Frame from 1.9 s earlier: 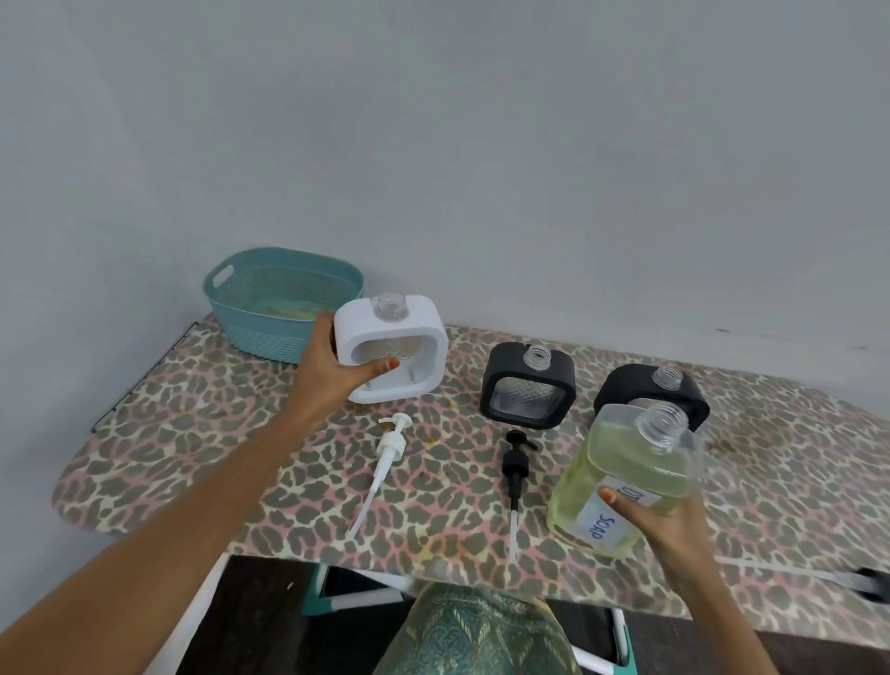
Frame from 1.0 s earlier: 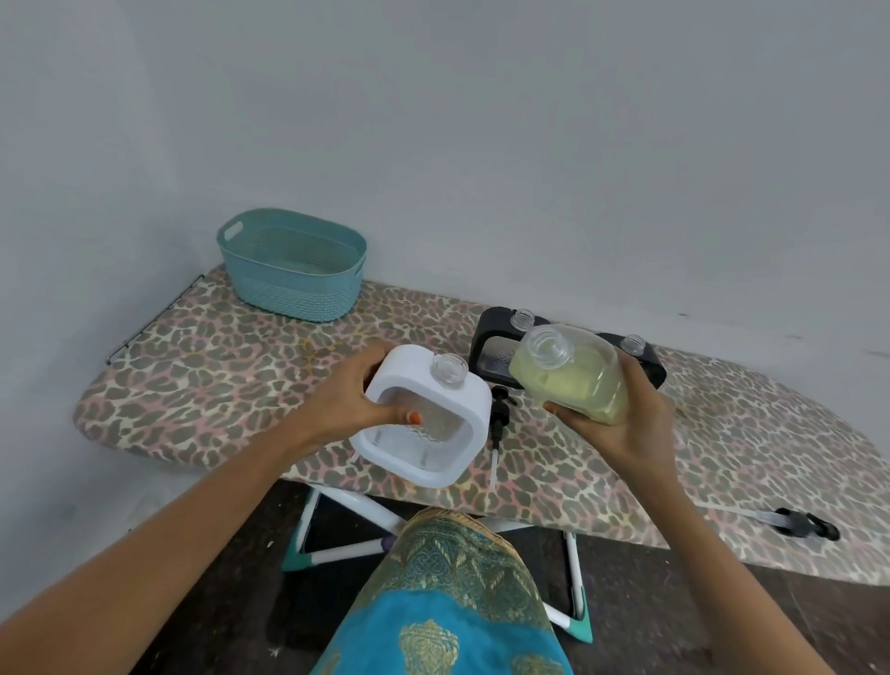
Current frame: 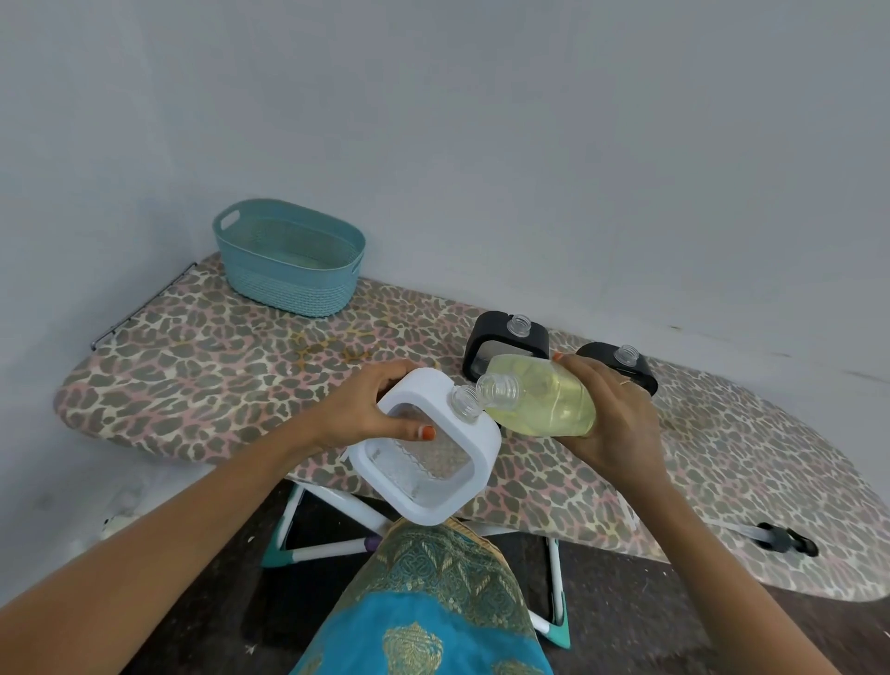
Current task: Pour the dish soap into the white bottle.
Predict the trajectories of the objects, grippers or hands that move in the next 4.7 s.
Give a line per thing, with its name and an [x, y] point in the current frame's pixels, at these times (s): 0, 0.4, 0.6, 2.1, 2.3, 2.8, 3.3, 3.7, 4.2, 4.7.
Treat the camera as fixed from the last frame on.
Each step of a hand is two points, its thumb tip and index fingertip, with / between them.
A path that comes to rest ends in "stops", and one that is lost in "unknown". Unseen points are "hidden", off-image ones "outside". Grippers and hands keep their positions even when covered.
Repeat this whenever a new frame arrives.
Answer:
white square dispenser bottle: [426, 445] [430, 444] [432, 442] [436, 448] [438, 449] stops
clear labeled dish soap bottle: [548, 397] [553, 395] [558, 391] [569, 383] [574, 382] [584, 379] [586, 377] stops
left hand: [448, 423]/[448, 387] [447, 424]/[449, 386] [449, 424]/[451, 385] [448, 432]/[444, 396] [449, 436]/[445, 397] stops
right hand: [530, 414]/[555, 357] [539, 408]/[559, 353] [540, 405]/[559, 349] [552, 396]/[571, 340] [556, 395]/[575, 339] [565, 393]/[585, 337] [570, 399]/[589, 335] [570, 392]/[590, 335] stops

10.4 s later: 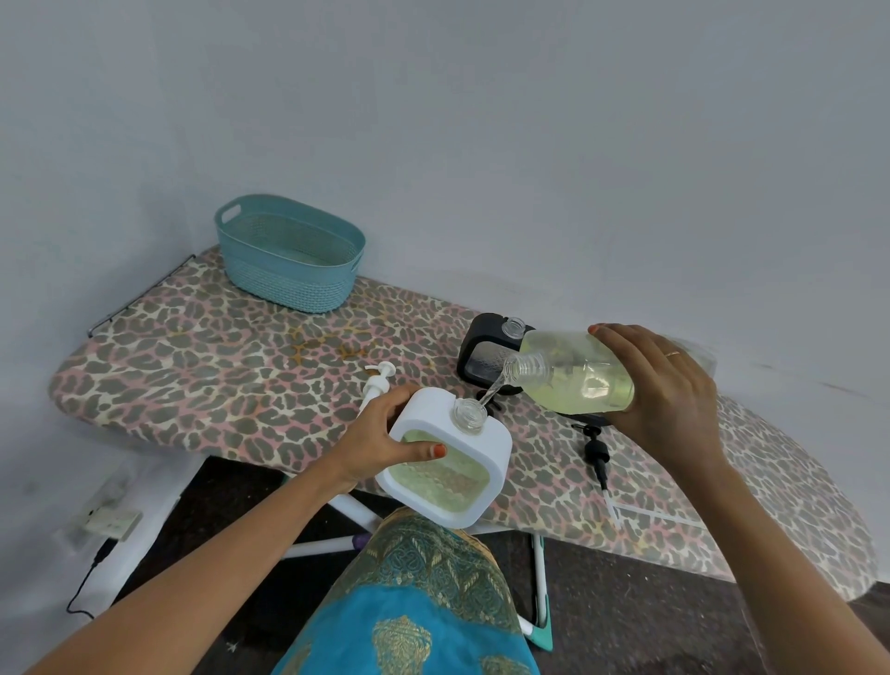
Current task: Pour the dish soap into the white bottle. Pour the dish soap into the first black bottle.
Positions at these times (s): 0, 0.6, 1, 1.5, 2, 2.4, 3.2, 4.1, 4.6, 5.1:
white square dispenser bottle: [445, 457] [449, 457] [451, 455] [449, 443] [440, 377] [427, 321] [403, 319] stops
clear labeled dish soap bottle: [601, 373] [592, 377] [576, 393] [555, 392] [573, 413] [593, 432] stops
left hand: [450, 447]/[444, 401] [453, 447]/[449, 399] [456, 446]/[450, 399] [455, 431]/[447, 388] [444, 366]/[431, 334] [430, 309]/[416, 285] [396, 319]/[392, 287] [422, 310]/[409, 254] [509, 351]/[494, 304] [504, 364]/[482, 326]
right hand: [571, 389]/[595, 329] [570, 391]/[588, 335] [562, 395]/[571, 349] [545, 407]/[564, 354] [539, 417]/[585, 389] [565, 430]/[602, 409] [564, 432]/[597, 404] [565, 431]/[607, 416] stops

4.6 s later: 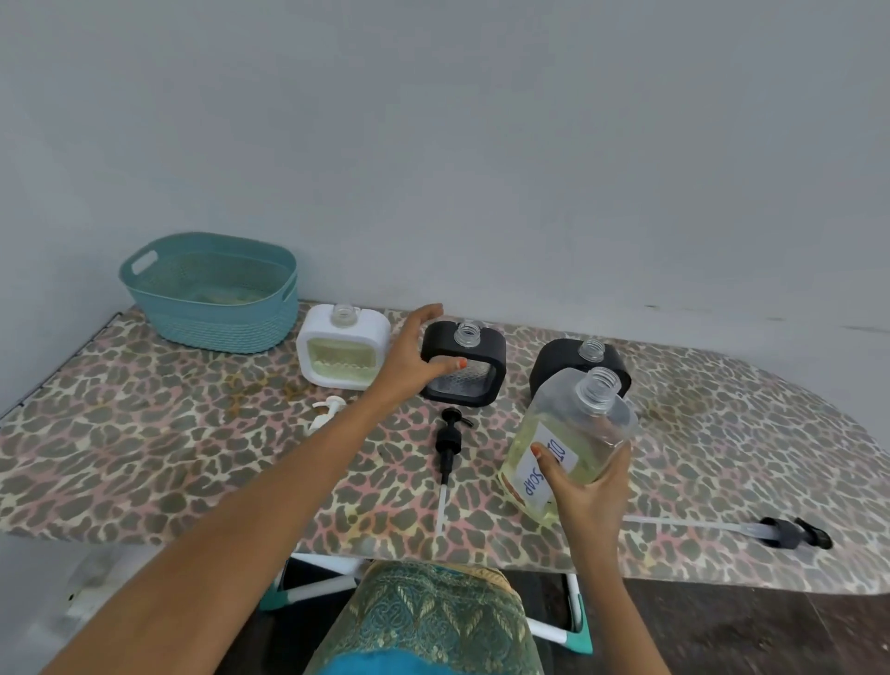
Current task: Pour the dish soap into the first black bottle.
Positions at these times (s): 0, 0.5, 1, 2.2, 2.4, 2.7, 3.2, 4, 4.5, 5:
black square dispenser bottle: [463, 363] [465, 364] [460, 345] [382, 498] [375, 503] [377, 505] [382, 507] [388, 505] [393, 501] [399, 501]
clear labeled dish soap bottle: [567, 447] [570, 445] [567, 445] [517, 429] [510, 432] [513, 430] [521, 428] [534, 415] [546, 407] [554, 404]
left hand: [465, 362]/[442, 311] [466, 375]/[438, 335] [460, 356]/[432, 307] [390, 495]/[393, 430] [385, 503]/[394, 433] [393, 501]/[390, 437] [397, 504]/[392, 442] [396, 499]/[393, 438] [398, 496]/[396, 438] [411, 501]/[406, 435]
right hand: [534, 452]/[584, 424] [536, 454]/[589, 422] [533, 453]/[578, 428] [501, 462]/[529, 382] [499, 459]/[520, 385] [497, 454]/[511, 385] [511, 440]/[513, 378] [526, 428]/[521, 367] [549, 432]/[531, 364] [539, 419]/[540, 355]

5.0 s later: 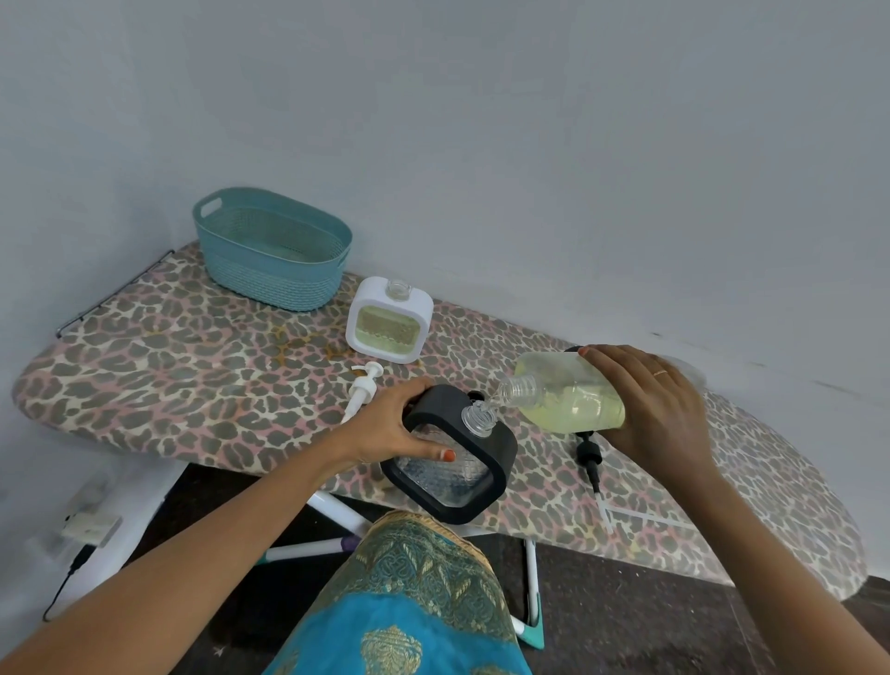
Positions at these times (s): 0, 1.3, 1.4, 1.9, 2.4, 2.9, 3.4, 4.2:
clear labeled dish soap bottle: [591, 392] [604, 387] [604, 386] [607, 386] [609, 386] [611, 387] [614, 387] [620, 386]
right hand: [573, 405]/[589, 349] [581, 405]/[597, 345] [579, 404]/[597, 345] [582, 401]/[599, 342] [584, 400]/[600, 343] [588, 398]/[601, 342] [588, 399]/[603, 343] [596, 395]/[610, 341]

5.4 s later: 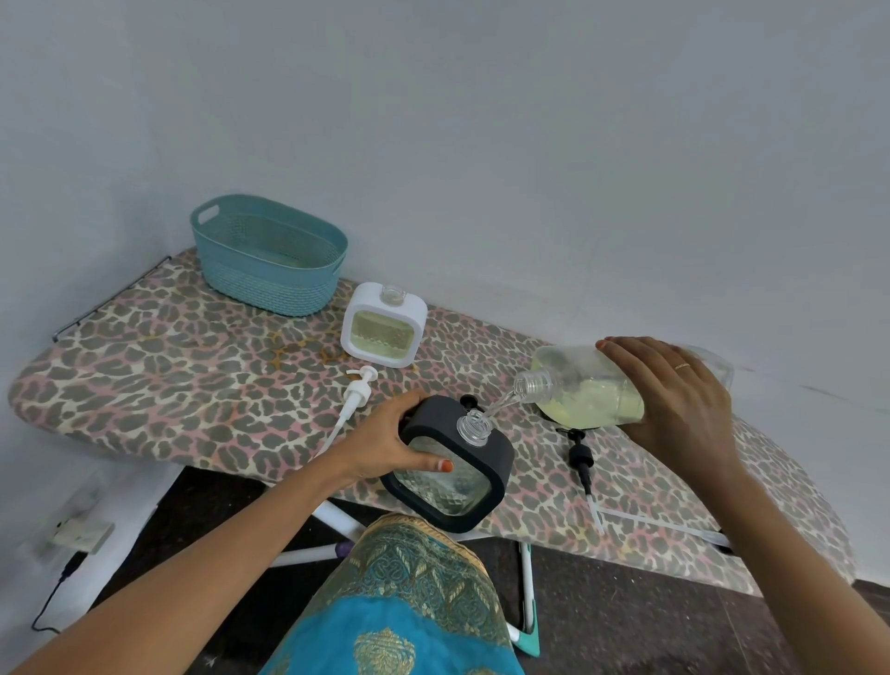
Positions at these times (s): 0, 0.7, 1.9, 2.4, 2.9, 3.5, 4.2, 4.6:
black square dispenser bottle: [449, 463] [450, 465] [455, 465] [460, 465] [467, 466] [467, 421] [508, 346] [495, 357]
clear labeled dish soap bottle: [616, 385] [621, 385] [622, 387] [617, 391] [585, 412] [586, 414] [578, 441] [579, 442]
left hand: [453, 464]/[448, 415] [461, 464]/[454, 414] [465, 462]/[459, 410] [464, 467]/[462, 412] [479, 464]/[471, 408] [474, 420]/[460, 374] [509, 345]/[495, 309] [495, 358]/[484, 321]
right hand: [596, 396]/[606, 343] [606, 387]/[610, 340] [609, 394]/[611, 344] [598, 395]/[607, 348] [567, 429]/[584, 371] [546, 415]/[602, 385] [547, 446]/[593, 424] [546, 446]/[598, 422]

